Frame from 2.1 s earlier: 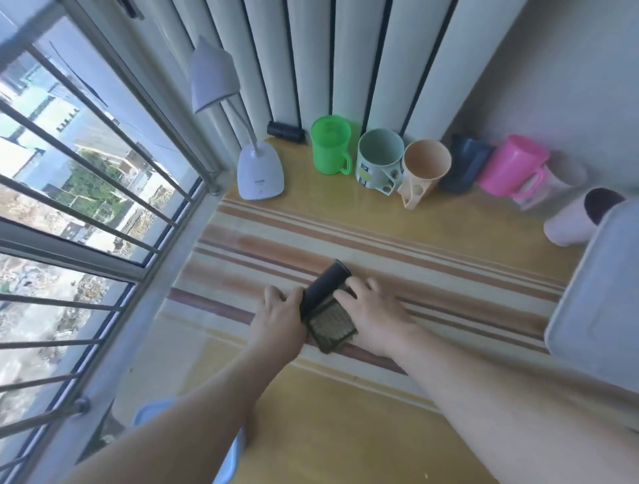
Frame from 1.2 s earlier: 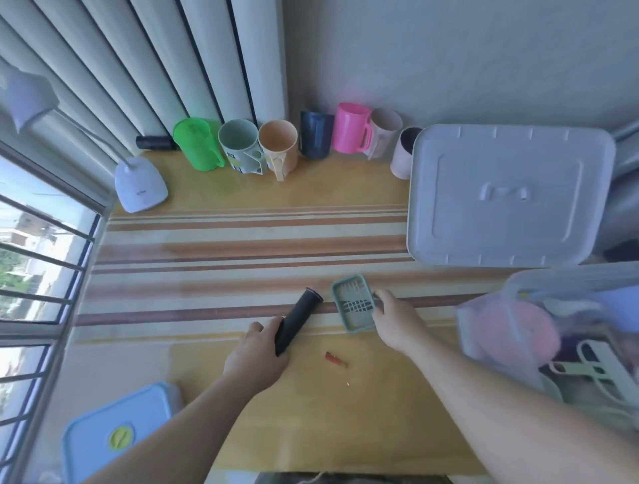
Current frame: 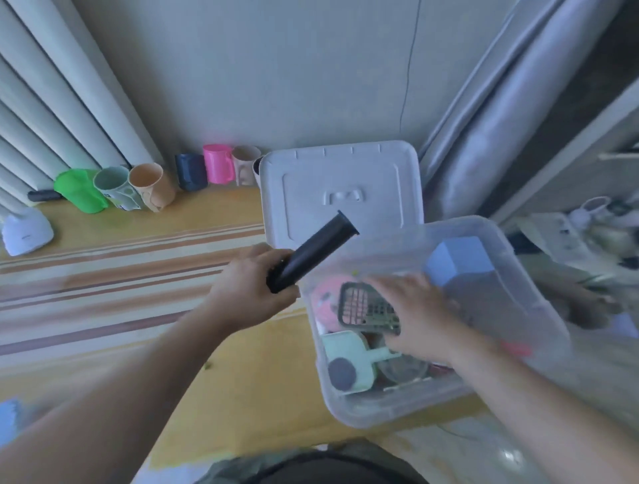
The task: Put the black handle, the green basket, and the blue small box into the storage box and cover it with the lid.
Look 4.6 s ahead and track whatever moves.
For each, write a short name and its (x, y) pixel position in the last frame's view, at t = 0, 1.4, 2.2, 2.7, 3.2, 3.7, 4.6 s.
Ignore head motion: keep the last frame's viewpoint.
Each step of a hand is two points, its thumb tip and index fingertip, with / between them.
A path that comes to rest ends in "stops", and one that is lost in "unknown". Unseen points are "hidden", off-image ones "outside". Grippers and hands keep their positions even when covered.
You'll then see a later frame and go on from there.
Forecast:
black handle: (313, 251) (378, 270) (389, 263) stops
small green basket: (367, 307) (363, 367) stops
small blue box with yellow valve: (8, 421) (8, 421) (8, 421) (8, 421) (8, 421) (8, 421) (226, 275)
small orange-green stick: (209, 365) hidden (291, 292) (397, 321) hidden hidden hidden
left hand: (294, 290)/(297, 262) (242, 361)/(247, 344) (286, 299)/(284, 293) (389, 323)/(398, 320) (215, 330)/(216, 309) outside (187, 314)/(177, 231)
right hand: (382, 335)/(363, 278) (394, 284)/(389, 264) (329, 305)/(318, 281) (405, 332)/(406, 321) (327, 296)/(318, 290) (74, 410)/(59, 383) (230, 324)/(218, 237)

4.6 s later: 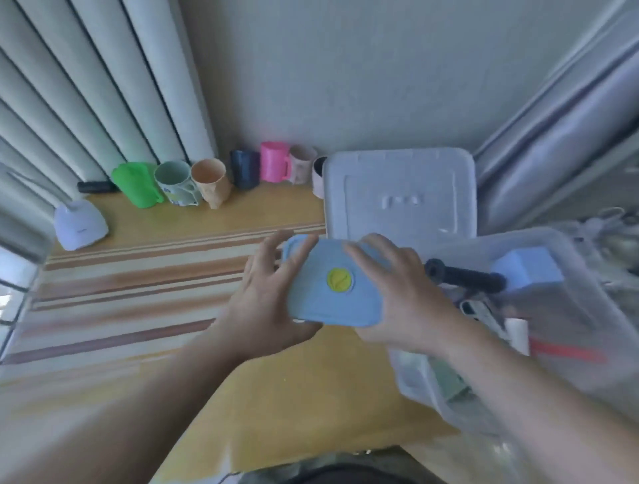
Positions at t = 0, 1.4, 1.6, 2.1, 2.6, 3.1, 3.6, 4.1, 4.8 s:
small blue box with yellow valve: (337, 281) (481, 295) (480, 296) (468, 298) (465, 299) (465, 299) (465, 299) (465, 299) hidden
white storage box lid: (400, 200) (400, 200) (400, 200) (400, 200) (400, 200) (400, 200) (381, 210) (452, 251) (460, 316)
left hand: (322, 322)/(312, 239) (527, 294)/(506, 266) (532, 301)/(511, 269) (496, 296)/(470, 264) (395, 308)/(402, 262) (381, 218)/(370, 218) (325, 180)/(327, 183) (447, 232)/(457, 243) (441, 327)/(446, 296)
right hand: (360, 332)/(346, 246) (521, 319)/(515, 274) (521, 325)/(514, 276) (544, 305)/(530, 269) (558, 285)/(563, 246) (552, 262)/(551, 231) (509, 223)/(494, 216) (630, 217)/(595, 226) outside/(619, 328)

